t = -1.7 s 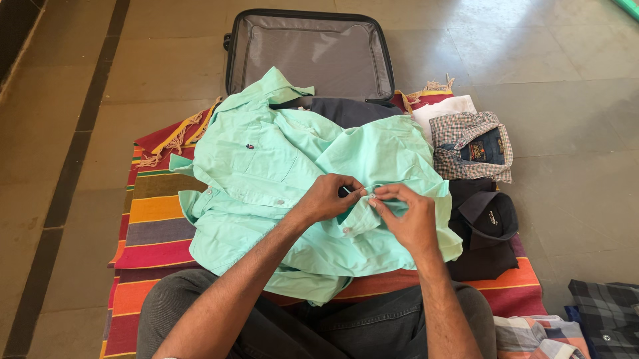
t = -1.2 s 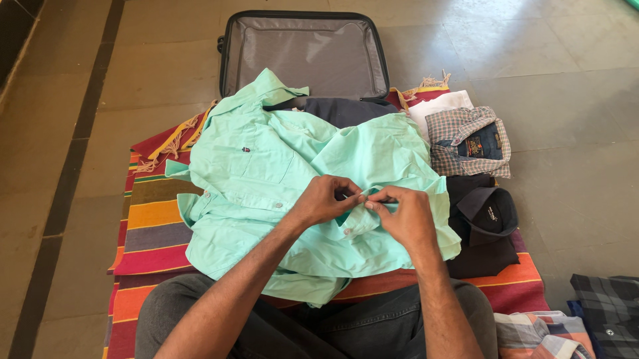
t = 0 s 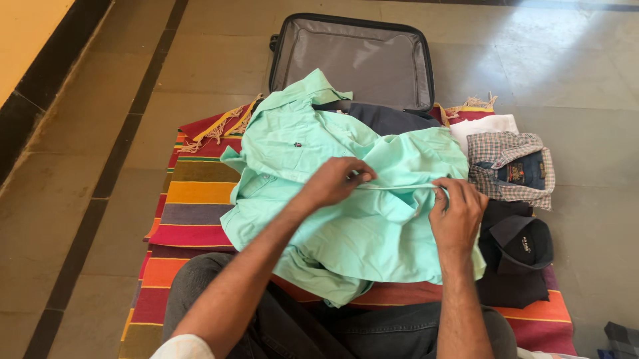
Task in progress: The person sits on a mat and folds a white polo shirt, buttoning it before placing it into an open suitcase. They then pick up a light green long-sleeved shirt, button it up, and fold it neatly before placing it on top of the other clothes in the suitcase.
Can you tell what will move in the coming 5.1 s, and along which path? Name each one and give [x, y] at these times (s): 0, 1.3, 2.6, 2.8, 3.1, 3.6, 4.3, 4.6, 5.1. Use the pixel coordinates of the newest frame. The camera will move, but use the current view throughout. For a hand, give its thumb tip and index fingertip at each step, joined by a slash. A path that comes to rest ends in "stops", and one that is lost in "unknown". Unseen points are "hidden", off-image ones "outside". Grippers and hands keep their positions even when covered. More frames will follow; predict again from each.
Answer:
light green long-sleeved shirt: [361, 195] [358, 174] [357, 172] stops
left hand: [368, 180]/[373, 178] [360, 200]/[356, 201] [372, 191]/[365, 191] [373, 191]/[366, 194] [372, 194]/[368, 198] [370, 200]/[369, 198] [367, 202]/[370, 198] [372, 201]/[371, 195] [367, 199]/[370, 192]
right hand: [437, 192]/[436, 180] [366, 210]/[368, 209] [375, 225]/[373, 209] [365, 217]/[366, 213] [372, 206]/[375, 198] [373, 206]/[377, 197] [372, 206]/[382, 203] [377, 202]/[382, 200] [375, 202]/[377, 197]

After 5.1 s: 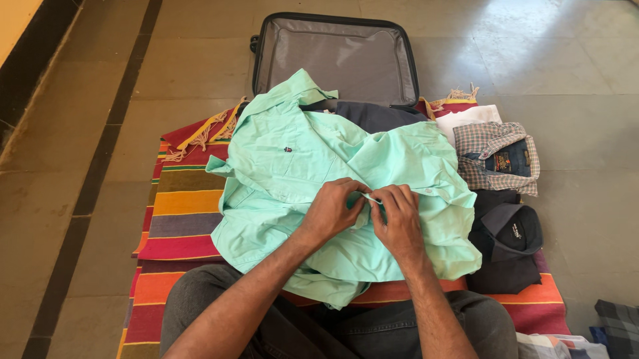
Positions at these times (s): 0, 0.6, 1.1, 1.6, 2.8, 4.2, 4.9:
light green long-sleeved shirt: [347, 172] [346, 183] [348, 181] [349, 186] [350, 185] stops
left hand: [362, 201]/[365, 193] [328, 186]/[330, 181] [329, 188]/[326, 188] [332, 201]/[332, 206] [339, 185]/[340, 179] [344, 196]/[347, 192] [346, 203]/[346, 200]
right hand: [370, 204]/[372, 198] [369, 208]/[373, 199] [336, 208]/[338, 206] [343, 211]/[339, 208] [347, 223]/[348, 220] [349, 205]/[353, 201] [349, 204]/[352, 199]

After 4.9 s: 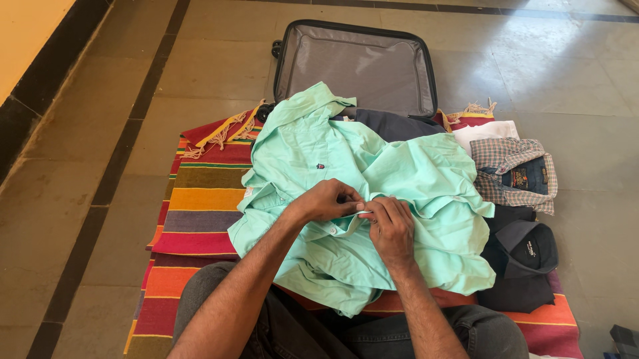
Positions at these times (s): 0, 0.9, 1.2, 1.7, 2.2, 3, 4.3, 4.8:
light green long-sleeved shirt: [365, 187] [390, 188] [367, 193] [363, 184] [363, 178] [374, 180] [375, 175] [376, 175]
left hand: [361, 209]/[360, 207] [309, 180]/[303, 175] [310, 199]/[318, 178] [342, 182]/[344, 177] [338, 180]/[339, 178] [342, 180]/[336, 179] [346, 183]/[342, 188] [346, 188]/[347, 186]
right hand: [364, 211]/[368, 206] [549, 175]/[555, 183] [430, 187]/[438, 175] [349, 216]/[354, 203] [349, 213]/[348, 207] [351, 206]/[351, 196] [345, 192]/[350, 189] [351, 190]/[356, 187]

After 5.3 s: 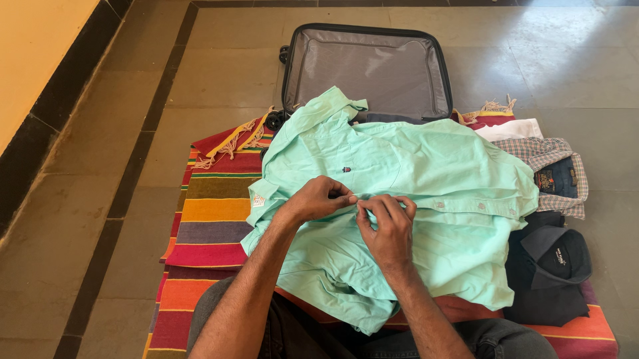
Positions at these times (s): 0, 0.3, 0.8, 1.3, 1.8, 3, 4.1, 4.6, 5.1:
light green long-sleeved shirt: [387, 187] [387, 188] [390, 185] [389, 189] [385, 189] [365, 207] stops
left hand: [353, 202]/[350, 200] [351, 212]/[352, 206] [350, 210]/[351, 203] [355, 209]/[352, 203] [356, 209]/[356, 204] [289, 184]/[288, 175] [281, 180]/[282, 174] [286, 180]/[280, 186] [282, 177]/[279, 186]
right hand: [359, 208]/[361, 205] [359, 215]/[366, 206] [359, 211]/[364, 207] [364, 211]/[367, 205] [364, 212]/[366, 203] [291, 212]/[289, 202] [271, 209]/[273, 195] [278, 205]/[283, 197] [259, 220]/[265, 208]

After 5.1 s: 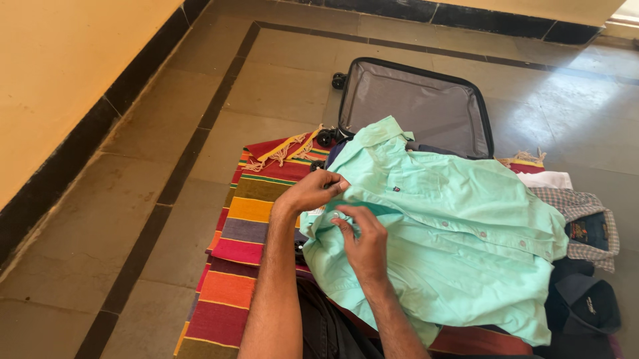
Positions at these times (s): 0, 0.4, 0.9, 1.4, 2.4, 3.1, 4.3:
light green long-sleeved shirt: [423, 223] [424, 224] [428, 226] [440, 244] [436, 231] stops
left hand: [348, 186]/[339, 194] [344, 189]/[350, 191] [311, 225]/[330, 201] [368, 213]/[363, 205] [371, 207]/[370, 207] [372, 219]/[367, 212] [375, 225]/[372, 217]
right hand: [333, 219]/[340, 209] [341, 209]/[348, 202] [345, 218]/[348, 212] [370, 226]/[373, 219] [378, 212]/[382, 205] [378, 229]/[380, 221] [376, 230]/[387, 219]

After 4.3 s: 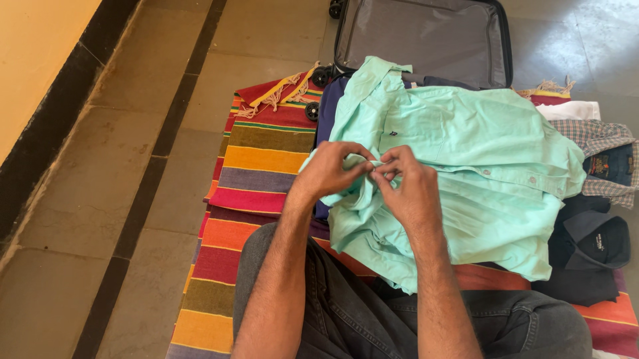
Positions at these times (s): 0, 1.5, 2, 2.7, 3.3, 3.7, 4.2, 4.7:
light green long-sleeved shirt: [443, 170] [448, 167] [426, 178] [432, 173] [484, 107] outside [443, 141] [453, 158]
left hand: [373, 167]/[371, 158] [381, 164]/[380, 160] [309, 148]/[311, 136] [336, 54]/[338, 63] outside outside [318, 200]/[333, 184] [317, 213]/[323, 208]
right hand: [374, 172]/[386, 160] [386, 164]/[389, 161] [424, 171]/[430, 153] [634, 123]/[620, 126] outside unknown

